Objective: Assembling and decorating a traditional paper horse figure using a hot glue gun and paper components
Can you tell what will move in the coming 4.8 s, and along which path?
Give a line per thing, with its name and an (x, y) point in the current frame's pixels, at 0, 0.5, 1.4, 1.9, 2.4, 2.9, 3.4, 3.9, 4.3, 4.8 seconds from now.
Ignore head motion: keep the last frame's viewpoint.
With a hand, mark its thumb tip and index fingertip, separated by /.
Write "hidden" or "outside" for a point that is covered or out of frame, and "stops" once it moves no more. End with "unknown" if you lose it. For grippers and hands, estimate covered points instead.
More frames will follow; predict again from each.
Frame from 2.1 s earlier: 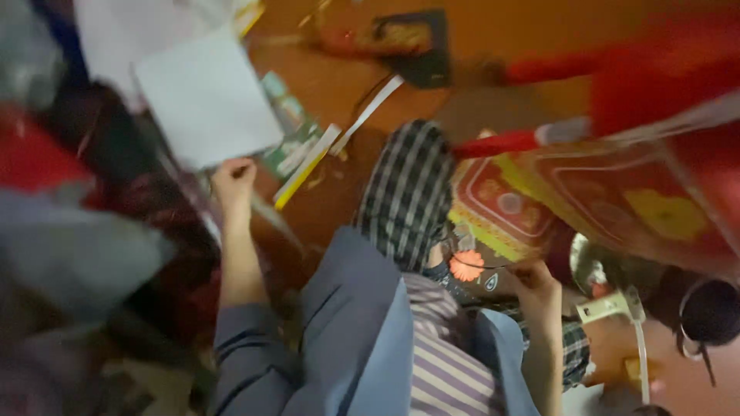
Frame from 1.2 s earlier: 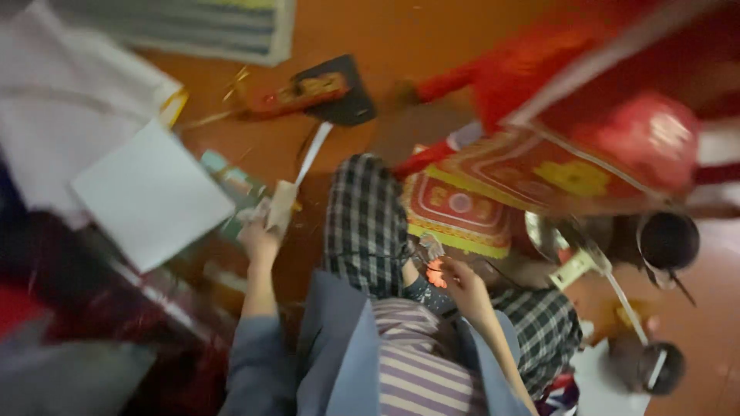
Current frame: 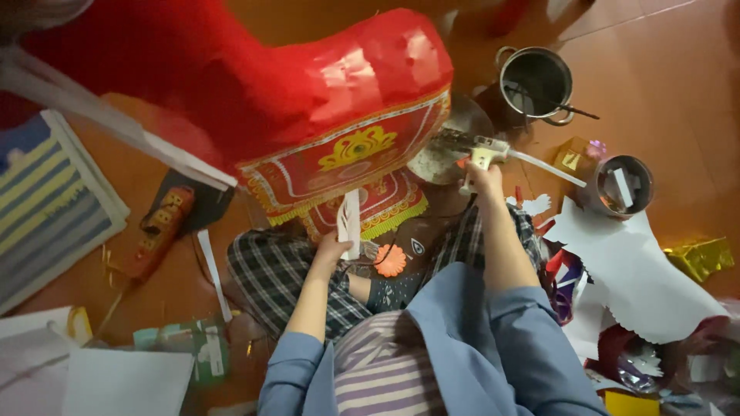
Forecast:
white hot glue gun: (480, 153) (439, 239) (386, 223) (387, 204) (384, 187) (401, 249) (406, 259) (390, 239) (381, 231) (375, 205)
left hand: (358, 242)/(349, 231) (354, 242)/(347, 231) (347, 242)/(345, 234) (359, 251)/(350, 238) (357, 254)/(350, 243) (355, 244)/(351, 236) (355, 243)/(349, 236) (360, 257)/(361, 260) (360, 256)/(361, 257) (362, 260)/(365, 266)
right hand: (463, 159)/(475, 163) (414, 265)/(426, 270) (383, 246)/(386, 244) (383, 227)/(384, 222) (372, 206)/(373, 202) (388, 273)/(389, 271) (400, 287)/(404, 288) (383, 266)/(385, 265) (380, 254)/(382, 258) (376, 228)/(378, 230)

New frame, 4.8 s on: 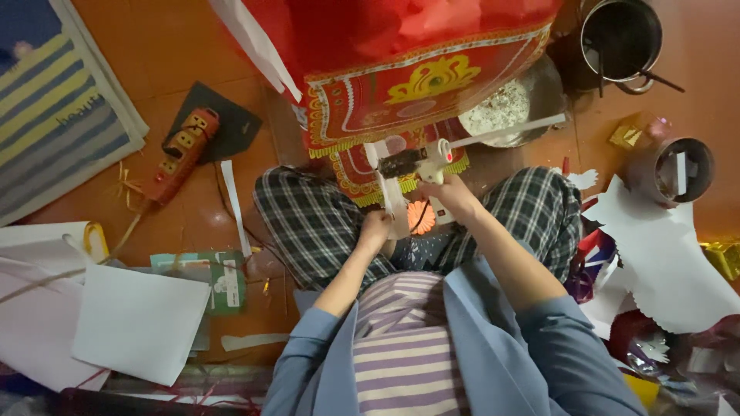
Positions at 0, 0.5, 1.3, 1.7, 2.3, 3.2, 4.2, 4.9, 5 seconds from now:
yellow paper mane strip with white backing: (388, 191) (388, 193) (395, 190) (397, 166) (400, 170) (401, 176) (490, 205) (584, 194) (586, 195)
white hot glue gun: (423, 162) (418, 152) (503, 167) (488, 230) (482, 240) (535, 117) (530, 148) stops
left hand: (390, 218)/(392, 224) (392, 222)/(393, 228) (394, 223)/(395, 225) (410, 186)/(408, 194) (409, 194)/(409, 198) (409, 196)/(402, 192) (375, 193)/(377, 182) (455, 152)/(467, 150) (458, 151)/(457, 146)
right hand: (419, 186)/(420, 189) (411, 179)/(414, 177) (485, 178)/(485, 182) (468, 263)/(474, 251) (462, 270)/(465, 268) (517, 132)/(525, 145) (539, 217)/(544, 219) (729, 243)/outside outside

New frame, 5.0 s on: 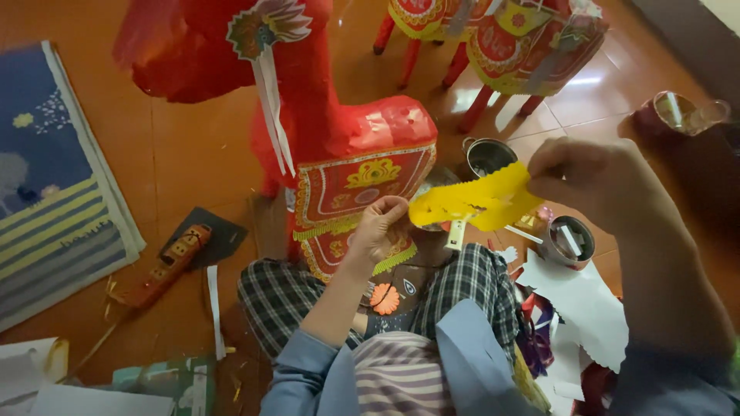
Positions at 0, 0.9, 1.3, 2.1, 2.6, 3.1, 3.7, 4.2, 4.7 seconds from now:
yellow paper mane strip with white backing: (474, 200) (370, 70) outside outside outside outside outside outside outside
left hand: (404, 204)/(403, 202) (241, 124)/(234, 110) outside outside outside outside outside outside outside
right hand: (529, 186)/(537, 180) (485, 40)/(484, 17) outside outside outside (379, 19)/(376, 19) (386, 14)/(381, 7) (388, 10)/(366, 19) (356, 25)/(341, 29)

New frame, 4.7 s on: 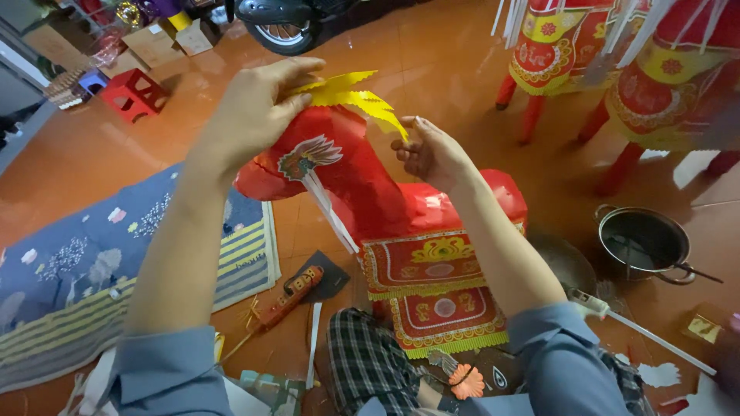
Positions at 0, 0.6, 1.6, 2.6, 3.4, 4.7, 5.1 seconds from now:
yellow paper mane strip with white backing: (353, 95) (357, 103) (357, 106) (359, 117) (359, 116) (329, 105) (329, 105)
left hand: (307, 99)/(321, 63) (313, 99)/(321, 63) (310, 100)/(323, 61) (303, 97)/(341, 64) (312, 98)/(334, 59) (249, 90)/(259, 87) (280, 87)/(278, 90)
right hand: (415, 119)/(405, 123) (416, 127)/(413, 114) (411, 145)/(407, 130) (383, 167)/(382, 156) (379, 169)/(387, 167) (418, 219)/(418, 214) (448, 360)/(441, 357)

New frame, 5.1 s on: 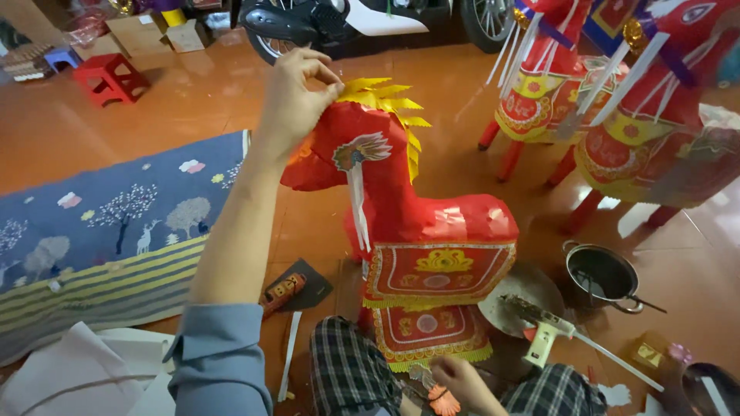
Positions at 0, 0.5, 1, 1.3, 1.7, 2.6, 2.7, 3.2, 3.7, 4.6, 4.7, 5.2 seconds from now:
red paper horse: (410, 220) (410, 220) (410, 220) (410, 220) (410, 220) (410, 220) (386, 162) (405, 225) (414, 244) (422, 232) stops
white hot glue gun: (546, 325) (546, 325) (546, 325) (546, 325) (546, 325) (546, 325) (546, 325) (546, 325) (546, 325) (578, 309) (611, 309) (598, 280)
left hand: (342, 85)/(340, 86) (354, 74)/(348, 77) (335, 319)/(334, 322) (339, 323)/(341, 334) (340, 321)/(340, 326) (385, 297)/(383, 281) (420, 300)/(406, 280) (426, 331)/(420, 314) (354, 339)/(344, 331) unknown
right hand: (435, 370)/(428, 368) (436, 380)/(433, 377) (406, 370)/(402, 365) (396, 350)/(395, 355) (351, 309)/(359, 310) (457, 285)/(449, 265) (452, 297)/(457, 285) (448, 310)/(453, 291) (459, 310)/(475, 290) (550, 336)/(552, 328) (571, 327)/(566, 342) (553, 301)/(550, 283)

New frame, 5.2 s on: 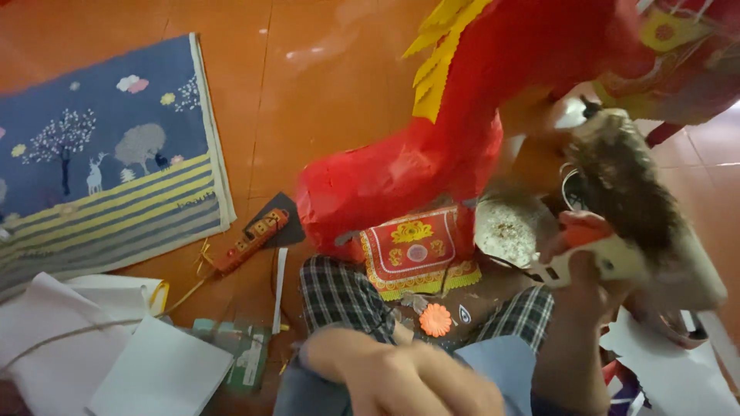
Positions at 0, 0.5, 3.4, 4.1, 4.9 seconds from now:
white hot glue gun: (636, 225) (572, 183) (531, 262) stops
small white paper cutout: hidden hidden (647, 343) (528, 314) (502, 304)
left hand: outside/(498, 411) (404, 201)/(370, 163) (586, 405)/(582, 400) (519, 299)/(520, 301) (477, 292)/(482, 289)
right hand: (580, 250)/(573, 226) (524, 205)/(520, 197) (635, 347)/(636, 345) (581, 329)/(578, 329) (660, 384)/(665, 388)

